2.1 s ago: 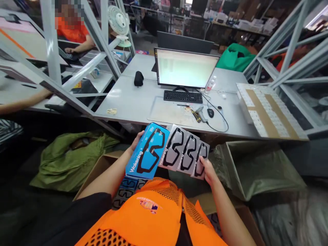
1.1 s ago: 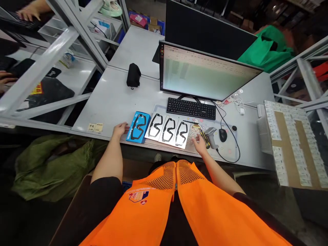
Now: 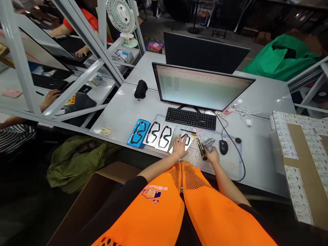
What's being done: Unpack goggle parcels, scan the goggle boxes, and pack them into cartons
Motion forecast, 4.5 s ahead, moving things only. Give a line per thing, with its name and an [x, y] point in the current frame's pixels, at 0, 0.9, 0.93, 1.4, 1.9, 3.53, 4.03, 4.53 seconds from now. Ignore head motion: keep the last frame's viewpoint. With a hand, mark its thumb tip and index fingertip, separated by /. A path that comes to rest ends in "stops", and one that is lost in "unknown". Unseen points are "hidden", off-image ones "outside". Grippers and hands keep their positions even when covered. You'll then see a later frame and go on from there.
white goggle box: [181, 141] [185, 142] [186, 142] [187, 142] [156, 133] [111, 126] stops
white goggle box: [166, 137] [166, 137] [166, 137] [166, 137] [166, 137] [185, 149] [181, 139] [164, 134]
gray barcode scanner: [209, 146] [215, 154] [214, 155] [210, 156] [208, 145] [214, 148] [206, 154] [206, 147]
left hand: [192, 152]/[186, 135] [177, 136]/[179, 138] [177, 136]/[180, 138] [179, 136]/[181, 137] [150, 130]/[149, 127] [180, 156]/[182, 143] [177, 132]/[177, 136] unknown
right hand: [206, 150]/[211, 146] [218, 164]/[214, 157] [218, 165]/[213, 157] [213, 164]/[209, 156] [207, 152]/[208, 151] [214, 155]/[214, 154] [210, 162]/[207, 158] [207, 156]/[205, 151]

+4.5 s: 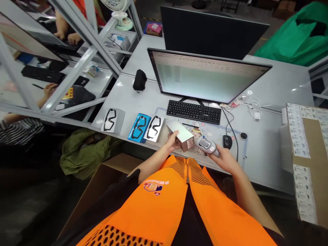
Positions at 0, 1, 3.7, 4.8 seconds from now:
white goggle box: [164, 128] [124, 115] hidden [117, 120]
white goggle box: [154, 128] [154, 128] hidden [129, 123]
gray barcode scanner: [208, 145] [204, 142] [204, 143] [194, 141]
right hand: [209, 154]/[207, 149] [199, 148]/[203, 147] [203, 150]/[204, 148] [191, 148]/[194, 148]

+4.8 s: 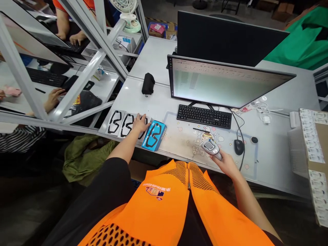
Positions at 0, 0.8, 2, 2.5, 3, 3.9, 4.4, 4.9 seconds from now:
blue goggle box: [154, 135] [184, 144] [167, 135] [168, 139] [154, 128] [139, 189] [136, 191] [138, 192]
white goggle box: [115, 122] [115, 122] [115, 122] [106, 125] [112, 126] outside [123, 225] [131, 220]
white goggle box: [128, 126] [128, 126] [128, 126] [128, 126] [128, 126] [128, 236] [132, 210] [132, 211]
white goggle box: [141, 129] [141, 128] [141, 128] [141, 128] [141, 128] [134, 213] [135, 200] [137, 202]
gray barcode scanner: [211, 148] [207, 147] [223, 146] [222, 147] [222, 147] hidden hidden hidden
left hand: [150, 122]/[145, 115] [188, 142]/[186, 128] [176, 136]/[171, 124] [123, 116]/[114, 114] [117, 122]/[117, 123] outside [126, 217]/[128, 219] [134, 207]/[130, 208]
right hand: [211, 156]/[212, 155] [210, 155]/[209, 153] [218, 147]/[223, 140] [164, 142]/[172, 137] [152, 130]/[158, 126] [133, 205]/[133, 190] [135, 197]/[137, 188] [139, 193]/[140, 187]

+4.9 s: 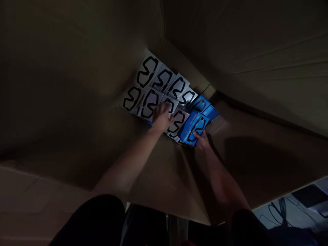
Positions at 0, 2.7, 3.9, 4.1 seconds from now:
blue goggle box: [194, 128] [163, 39] stops
left hand: [172, 115]/[171, 105] [198, 121]/[196, 115] [166, 65]/[152, 62] [171, 61]/[154, 58]

